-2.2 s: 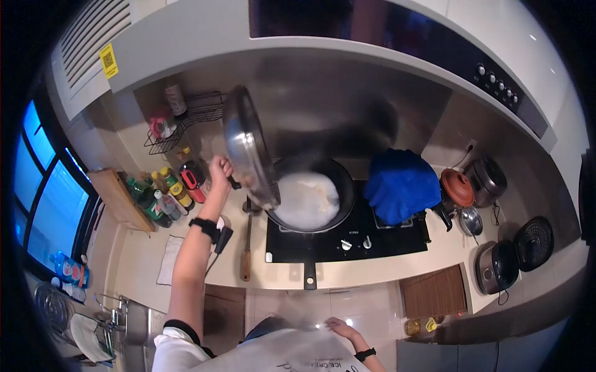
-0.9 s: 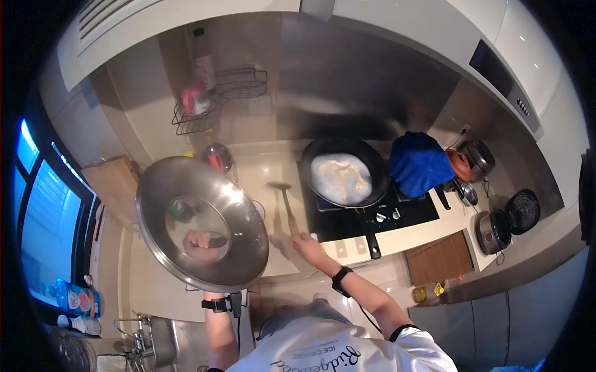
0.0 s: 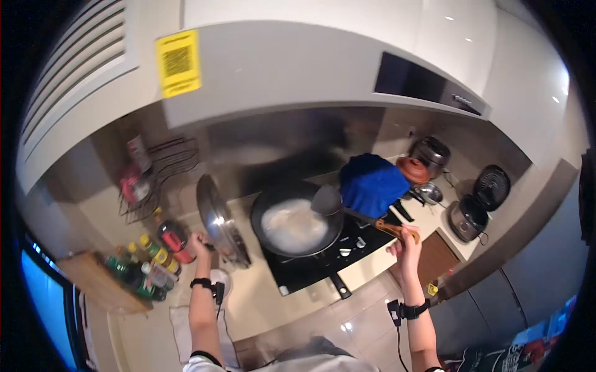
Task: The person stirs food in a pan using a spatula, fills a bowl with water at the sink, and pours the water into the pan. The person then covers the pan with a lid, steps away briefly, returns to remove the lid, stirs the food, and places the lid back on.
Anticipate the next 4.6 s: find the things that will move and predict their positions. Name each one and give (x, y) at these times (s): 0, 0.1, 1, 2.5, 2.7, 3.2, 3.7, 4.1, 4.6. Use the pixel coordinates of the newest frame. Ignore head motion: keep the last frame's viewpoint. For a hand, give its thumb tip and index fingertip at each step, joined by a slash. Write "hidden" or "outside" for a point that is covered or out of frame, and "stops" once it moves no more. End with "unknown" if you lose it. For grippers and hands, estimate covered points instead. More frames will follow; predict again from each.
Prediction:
metal spatula with wooden handle: (363, 218) (367, 211) (343, 221) (353, 208) (349, 204) (331, 218) (321, 219) (344, 207) (346, 205)
left hand: (196, 231)/(198, 237) (199, 230)/(201, 236) (207, 236)/(210, 242) (303, 344)/(298, 341) (294, 340)/(277, 332) (284, 321)/(280, 321) (282, 329)/(276, 321) stops
right hand: (406, 230)/(404, 227) (406, 216)/(404, 214) (368, 214)/(365, 217) (384, 207)/(381, 205) (376, 198)/(373, 197) (359, 210)/(355, 210) (357, 209)/(351, 210) (376, 204)/(372, 201) (370, 197)/(367, 196)

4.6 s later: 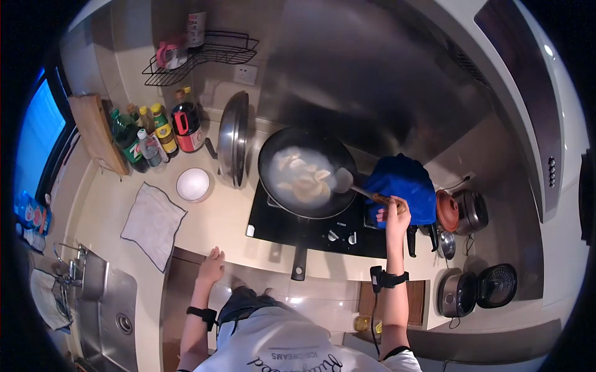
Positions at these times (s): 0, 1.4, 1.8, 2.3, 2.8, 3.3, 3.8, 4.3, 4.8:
metal spatula with wooden handle: (364, 192) (357, 189) (367, 195) (347, 200) (326, 186) (334, 182) (351, 204) (314, 216) (306, 197)
left hand: (222, 268)/(222, 253) (221, 268)/(222, 252) (221, 268)/(222, 252) (222, 268)/(222, 252) (221, 268)/(222, 252) (222, 269)/(222, 252) (222, 269)/(222, 252) (268, 265)/(271, 260) (305, 262)/(297, 269)
right hand: (392, 200)/(391, 198) (385, 206)/(385, 201) (390, 203)/(389, 201) (376, 206)/(371, 204) (352, 196)/(350, 195) (362, 192)/(361, 188) (377, 239)/(370, 228) (340, 256)/(332, 240) (309, 226)/(309, 212)

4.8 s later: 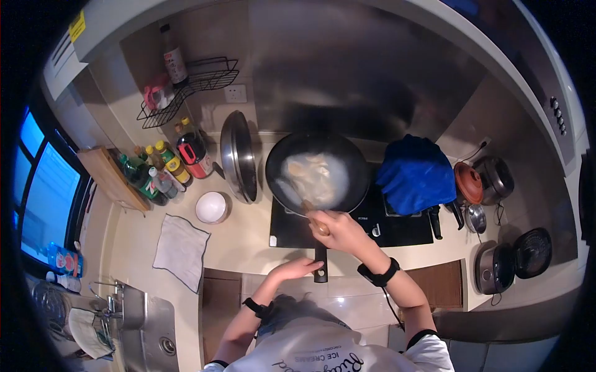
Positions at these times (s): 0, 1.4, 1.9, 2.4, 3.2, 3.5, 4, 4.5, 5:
metal spatula with wooden handle: (305, 202) (337, 210) (328, 192) (327, 202) (322, 205) (321, 196) (326, 187) (340, 200) (335, 198)
batch of dumplings: (311, 179) (324, 183) (324, 181) (318, 190) (325, 181) (324, 179) (321, 182) (325, 193) (321, 182)
left hand: (323, 264)/(318, 271) (320, 274)/(324, 274) stops
right hand: (314, 229)/(311, 216) (345, 245)/(340, 230) (333, 222)/(334, 200) (327, 239)/(330, 215) (323, 240)/(326, 220) (320, 228)/(323, 206) (330, 215)/(330, 197) (343, 229)/(343, 208) (336, 229)/(339, 205)

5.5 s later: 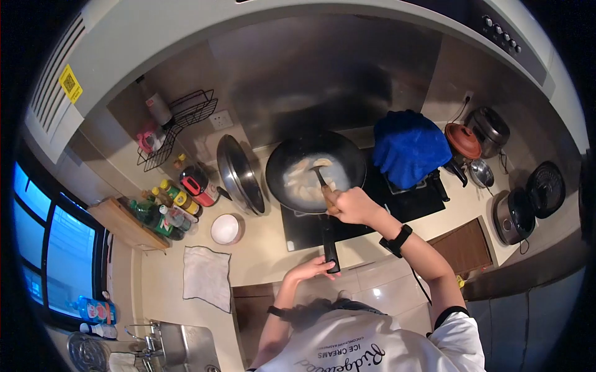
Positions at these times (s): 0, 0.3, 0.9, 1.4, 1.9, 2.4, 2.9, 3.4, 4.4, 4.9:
metal spatula with wooden handle: (323, 183) (327, 194) (324, 183) (318, 175) (322, 185) (330, 200) (336, 206) (325, 204) (323, 203) (321, 201)
left hand: (334, 263)/(339, 262) (335, 262)/(339, 263) (334, 263)/(339, 264) (333, 263)/(339, 264) (334, 262)/(338, 265) (334, 262)/(338, 265) (327, 269)/(319, 263) (425, 283)/(431, 291) (418, 276)/(422, 275) (420, 273)/(421, 271)
right hand: (333, 212)/(328, 189) (339, 225)/(333, 198) (336, 210)/(331, 188) (329, 201)/(324, 181) (331, 211)/(330, 193) (342, 231)/(332, 204) (350, 236)/(344, 211) (334, 230)/(331, 217) (333, 232)/(326, 209) (330, 231)/(324, 208)

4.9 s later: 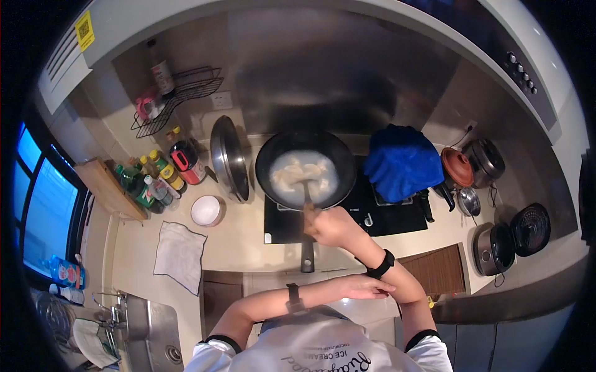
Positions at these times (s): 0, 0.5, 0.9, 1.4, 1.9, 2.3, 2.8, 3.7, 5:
metal spatula with wooden handle: (307, 199) (316, 196) (326, 201) (314, 212) (303, 190) (299, 177) (298, 185) (309, 203) (357, 182)
batch of dumplings: (301, 175) (296, 172) (286, 169) (284, 171) (283, 165) (289, 173) (290, 177) (297, 174) (315, 176)
left hand: (394, 287)/(396, 285) (322, 261)/(319, 257) (299, 264)/(295, 260) (306, 260)/(298, 260) (306, 261)/(297, 261) (306, 261)/(298, 260) (306, 261)/(297, 262) (312, 261)/(306, 261) (316, 260)/(310, 266)
right hand: (311, 230)/(309, 206) (322, 223)/(321, 210) (350, 239)/(347, 230) (334, 248)/(328, 238) (317, 218)/(309, 207) (311, 206)/(304, 194) (313, 214)/(303, 202) (327, 244)/(317, 231) (375, 224)/(378, 218)

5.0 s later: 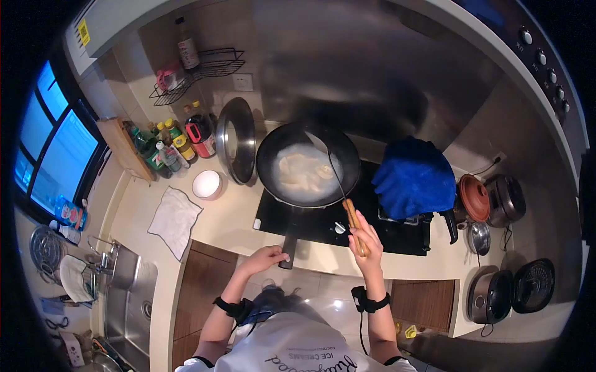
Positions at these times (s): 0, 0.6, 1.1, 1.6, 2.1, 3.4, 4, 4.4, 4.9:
metal spatula with wooden handle: (341, 186) (343, 195) (342, 200) (338, 199) (344, 203) (349, 185) (353, 168) (345, 176) (341, 180)
batch of dumplings: (303, 171) (305, 173) (302, 173) (298, 170) (296, 169) (287, 168) (290, 167) (291, 167) (290, 172)
right hand: (350, 236)/(354, 230) (353, 243)/(356, 236) (351, 247)/(354, 240) (347, 246)/(350, 240) (352, 254)/(354, 249) (370, 220)/(375, 213) (385, 169)/(384, 169) (380, 175)/(377, 176) (380, 177)/(378, 178)

